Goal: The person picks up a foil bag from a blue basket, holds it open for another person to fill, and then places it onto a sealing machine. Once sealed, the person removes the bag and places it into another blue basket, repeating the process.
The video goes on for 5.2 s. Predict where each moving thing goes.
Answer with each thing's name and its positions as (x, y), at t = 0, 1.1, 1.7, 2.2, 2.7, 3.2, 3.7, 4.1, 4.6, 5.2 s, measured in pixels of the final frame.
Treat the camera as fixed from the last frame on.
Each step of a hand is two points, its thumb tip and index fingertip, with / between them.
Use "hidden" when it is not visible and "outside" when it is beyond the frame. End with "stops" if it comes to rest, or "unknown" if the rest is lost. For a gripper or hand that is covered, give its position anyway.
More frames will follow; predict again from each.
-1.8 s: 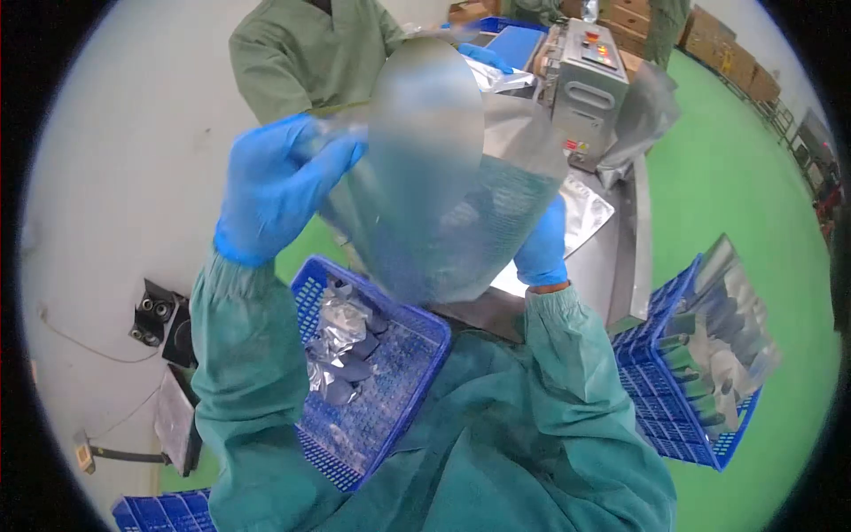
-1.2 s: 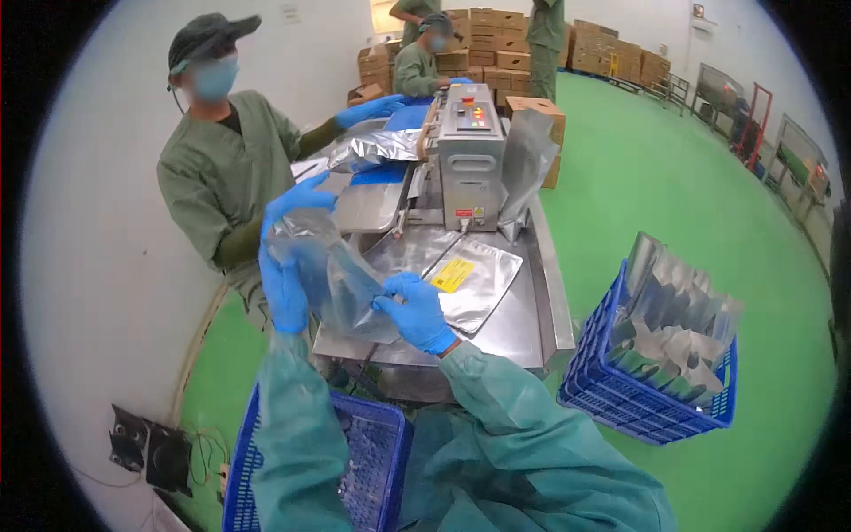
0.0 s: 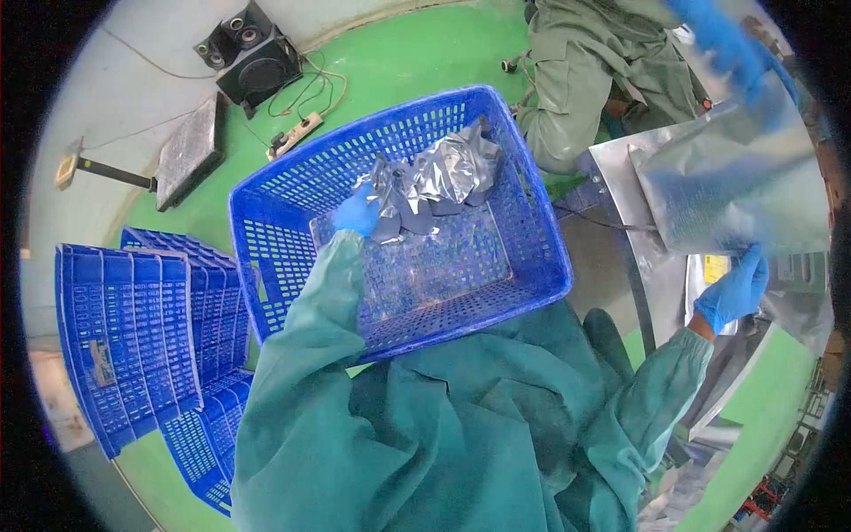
silver foil bag: (379, 206) (528, 260) hidden (767, 232) (733, 202) (782, 177) hidden hidden hidden hidden
silver foil bag: hidden hidden hidden hidden hidden (427, 208) (416, 203) (418, 202) (478, 196) (715, 159)
left hand: (375, 196)/(369, 188) (425, 201)/(420, 209) unknown
right hand: (758, 247)/(752, 245) (482, 219)/(487, 182) (824, 271)/(814, 259) (760, 261)/(753, 259) (761, 265)/(753, 262) (765, 255)/(759, 246) (734, 249)/(733, 241) (723, 248)/(721, 241) (561, 248)/(572, 213) (775, 251)/(767, 242)

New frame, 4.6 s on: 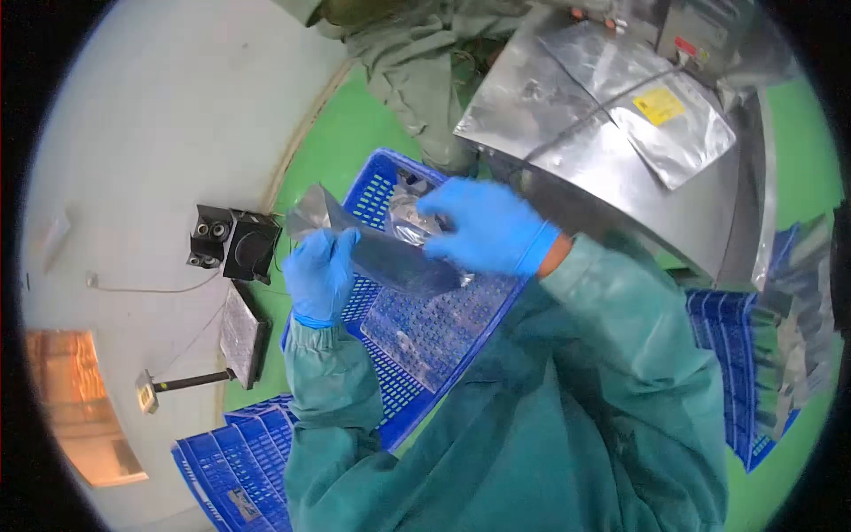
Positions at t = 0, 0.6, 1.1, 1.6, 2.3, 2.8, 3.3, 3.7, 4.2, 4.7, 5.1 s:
silver foil bag: (376, 253) (516, 37) (564, 70) (588, 52) outside outside outside outside outside hidden hidden
silver foil bag: hidden hidden (404, 225) (404, 225) (416, 221) (388, 197) outside (550, 39) (517, 36) (542, 53) (547, 64)
left hand: (350, 234)/(337, 253) (343, 19)/(349, 5) (459, 27)/(463, 37) (412, 197)/(411, 188) (414, 233)/(408, 239) (340, 171)/(333, 192) outside (469, 13)/outside (448, 21)/(453, 21) (391, 124)/(399, 123) (439, 199)/(417, 195)
right hand: (435, 244)/(429, 212) (613, 37)/(598, 41) (662, 60)/(648, 61) (659, 44)/(649, 41) (612, 69)/(603, 68) (426, 189)/(425, 175) (638, 29)/(622, 30) (646, 53)/(631, 57) (661, 55)/(660, 58) (655, 50)/(649, 45) (644, 48)/(644, 45)

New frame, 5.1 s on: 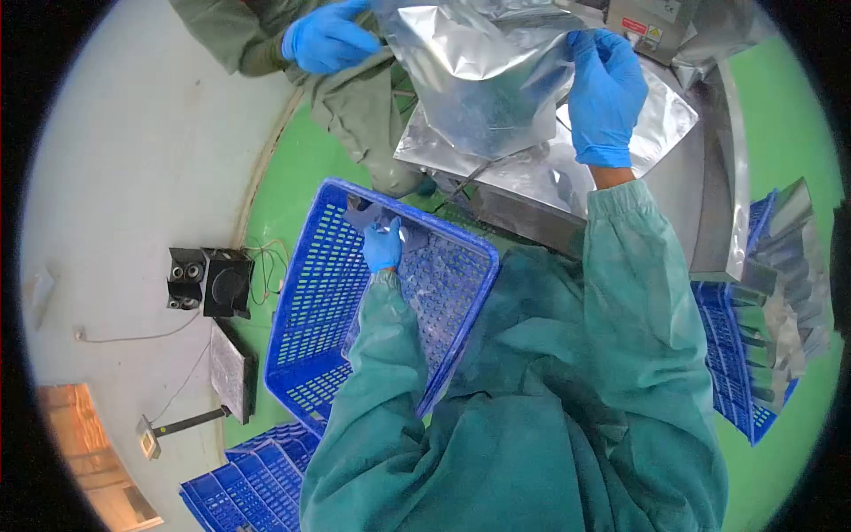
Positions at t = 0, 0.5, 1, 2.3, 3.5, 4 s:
silver foil bag: (485, 69) outside outside outside hidden hidden
silver foil bag: (386, 223) (421, 230) hidden (504, 61) (492, 0) outside
blue plastic basket: (383, 306) (383, 306) (383, 306) (383, 306) (349, 325) (332, 374)
left hand: (395, 222)/(374, 220) (356, 230)/(355, 231) (252, 84)/(288, 114) (380, 41)/(393, 46) (457, 336)/(444, 321) (432, 360)/(430, 359)
right hand: (578, 38)/(579, 34) (556, 50)/(561, 47) (384, 174)/(375, 145) (607, 45)/(600, 48) (562, 93)/(534, 92) (384, 253)/(388, 227)

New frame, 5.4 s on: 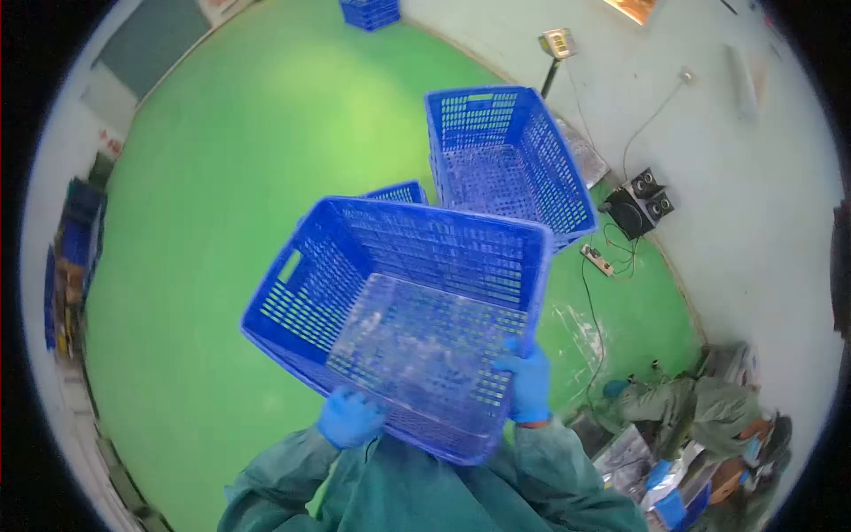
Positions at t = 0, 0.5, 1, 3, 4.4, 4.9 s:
blue plastic basket: (406, 326) (321, 263) stops
blue plastic basket of foil bags: outside outside outside (480, 500) (512, 421) (551, 400)
left hand: (371, 419)/(377, 414) (301, 362)/(302, 334) (458, 370)/(456, 360) (560, 306)/(555, 297) (652, 420)/(638, 417) (663, 427)/(648, 423)
right hand: (501, 361)/(503, 344) (359, 344)/(359, 344) (498, 503)/(495, 503) (457, 464)/(461, 464) (520, 372)/(526, 370) (581, 356)/(587, 355)

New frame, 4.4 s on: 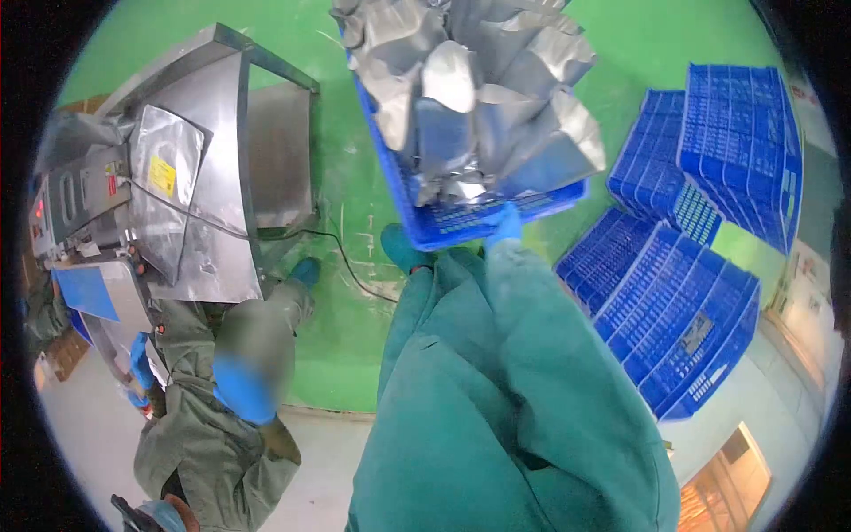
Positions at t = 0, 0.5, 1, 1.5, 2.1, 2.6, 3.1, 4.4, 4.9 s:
blue plastic basket of foil bags: (465, 126) (449, 212) (443, 217) (443, 217) (443, 217) (443, 217) (443, 217) (439, 182) (481, 201)
left hand: (256, 367)/(279, 341) (233, 389)/(253, 356) (167, 446)/(159, 412) (309, 474)/(257, 442) (546, 305)/(541, 302) (623, 79)/(601, 93) (667, 130)/(662, 131) (487, 78)/(493, 86) (552, 153)/(562, 165)
right hand: (504, 201)/(501, 212) (444, 300)/(440, 311) (474, 352)/(476, 347) (720, 236)/(715, 229) (731, 78)/(722, 81) (701, 0)/outside unknown

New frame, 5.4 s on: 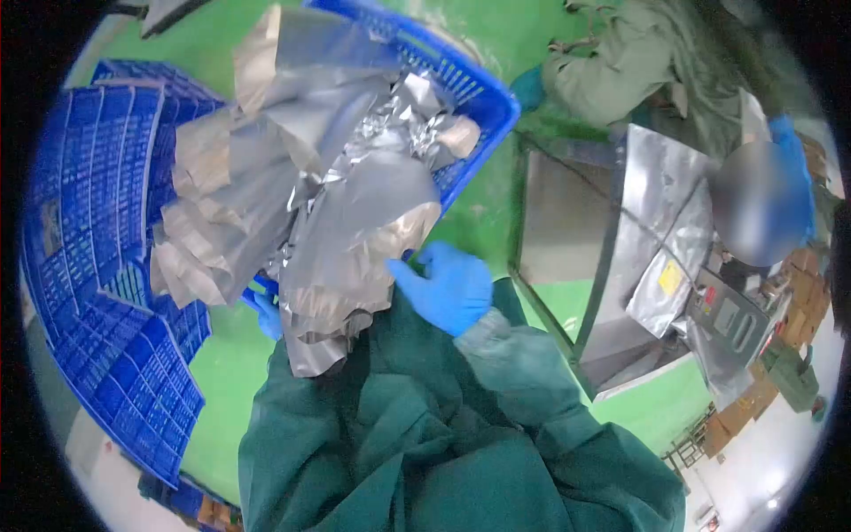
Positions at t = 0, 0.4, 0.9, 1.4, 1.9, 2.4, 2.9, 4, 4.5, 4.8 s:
blue plastic basket of foil bags: (352, 173) (361, 167) (339, 186) stops
silver foil bag: (372, 213) (379, 177) (708, 362) (728, 335) (720, 298) (709, 267) (722, 254) (795, 381) (795, 381) hidden
silver foil bag: hidden (334, 282) (334, 282) (334, 282) (334, 282) (334, 282) (334, 282) (659, 179) (705, 258) (717, 349)
left hand: (288, 302)/(273, 296) (280, 310)/(262, 305) (232, 368)/(209, 382) (714, 309)/(726, 280) (713, 306)/(715, 294) (729, 247)/(716, 227) (387, 320)/(344, 309) (761, 416)/(755, 414) (681, 292)/(698, 261) (734, 291)/(732, 276)
right hand: (409, 258)/(426, 263) (407, 230)/(414, 236) (771, 446)/(773, 422) (769, 385)/(760, 378) (714, 309)/(715, 309) (724, 306)/(721, 294) (723, 313)/(723, 300) (708, 333)/(732, 320) (706, 310)/(701, 308) (726, 320)/(723, 309)

